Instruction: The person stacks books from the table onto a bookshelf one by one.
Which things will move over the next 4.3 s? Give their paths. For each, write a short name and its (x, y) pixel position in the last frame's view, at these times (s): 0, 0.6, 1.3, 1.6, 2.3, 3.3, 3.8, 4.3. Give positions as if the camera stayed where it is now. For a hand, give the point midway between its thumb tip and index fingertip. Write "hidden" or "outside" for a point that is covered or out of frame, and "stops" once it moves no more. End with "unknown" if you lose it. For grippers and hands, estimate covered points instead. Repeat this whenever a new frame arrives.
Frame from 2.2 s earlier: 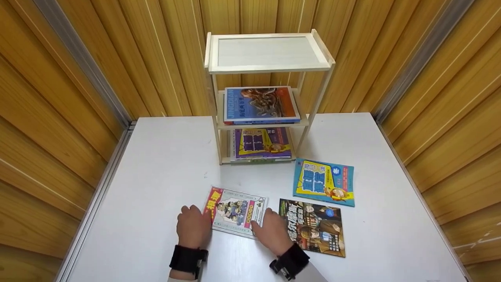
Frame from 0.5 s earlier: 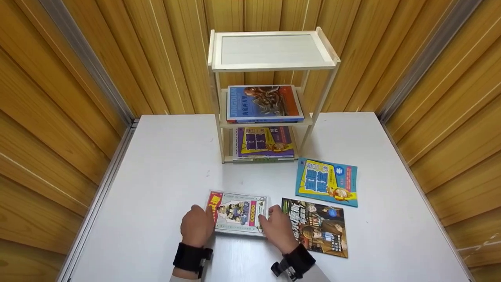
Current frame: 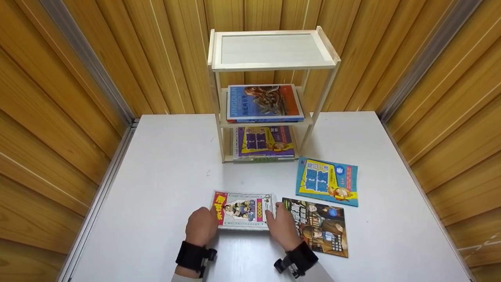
white comic book with red and yellow title: (243, 210) (256, 206) (276, 209) (276, 210) (271, 194) (268, 165) (271, 131) (265, 105)
left hand: (217, 217) (231, 212) (251, 217) (250, 218) (244, 204) (241, 176) (243, 139) (243, 109)
right hand: (275, 209) (285, 207) (305, 206) (305, 207) (303, 191) (303, 163) (304, 134) (299, 115)

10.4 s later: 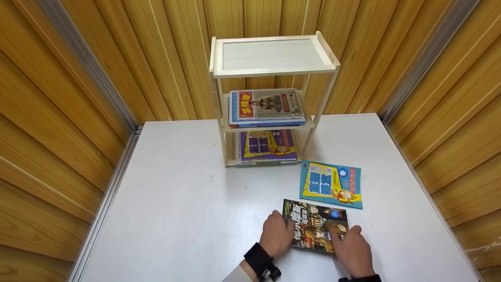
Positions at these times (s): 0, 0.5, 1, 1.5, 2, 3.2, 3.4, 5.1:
dark illustrated book with white title: (315, 226) (312, 218) (305, 217) (302, 218) (297, 218) (266, 194) (267, 195) (273, 121)
left hand: (293, 224) (288, 215) (283, 214) (280, 215) (274, 214) (244, 195) (245, 196) (249, 117)
right hand: (345, 237) (348, 221) (338, 221) (334, 222) (329, 223) (299, 196) (300, 197) (305, 124)

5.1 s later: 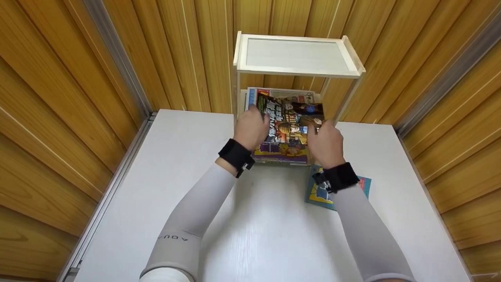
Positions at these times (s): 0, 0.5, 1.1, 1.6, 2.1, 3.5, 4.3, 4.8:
dark illustrated book with white title: (289, 121) (287, 112) (286, 104) stops
left hand: (265, 115) (266, 112) (264, 101) (267, 103) (270, 142) (270, 202) (303, 203) (316, 193)
right hand: (321, 128) (318, 116) (317, 107) (314, 117) (304, 150) (304, 216) (348, 212) (381, 210)

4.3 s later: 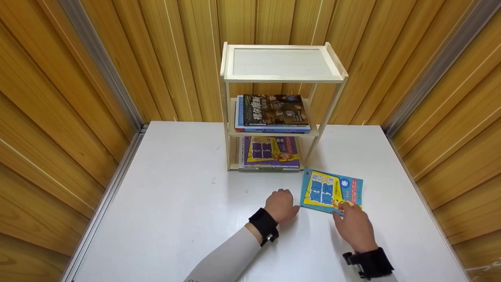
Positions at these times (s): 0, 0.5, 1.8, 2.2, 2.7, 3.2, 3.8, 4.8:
teal and yellow book: (332, 192) (333, 194) (334, 194) (331, 195) (301, 195) (266, 199) stops
left hand: (297, 207) (310, 197) (311, 191) (306, 187) (278, 191) (246, 198) stops
right hand: (342, 213) (374, 209) (362, 207) (357, 207) (328, 203) (296, 201) (297, 205) (296, 206)

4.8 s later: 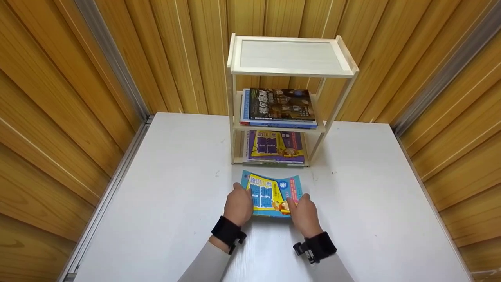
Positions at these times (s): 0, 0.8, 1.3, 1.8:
teal and yellow book: (272, 195) (277, 153) (276, 142) hidden
left hand: (250, 192) (257, 157) (261, 139) unknown
right hand: (299, 202) (304, 160) (302, 143) unknown

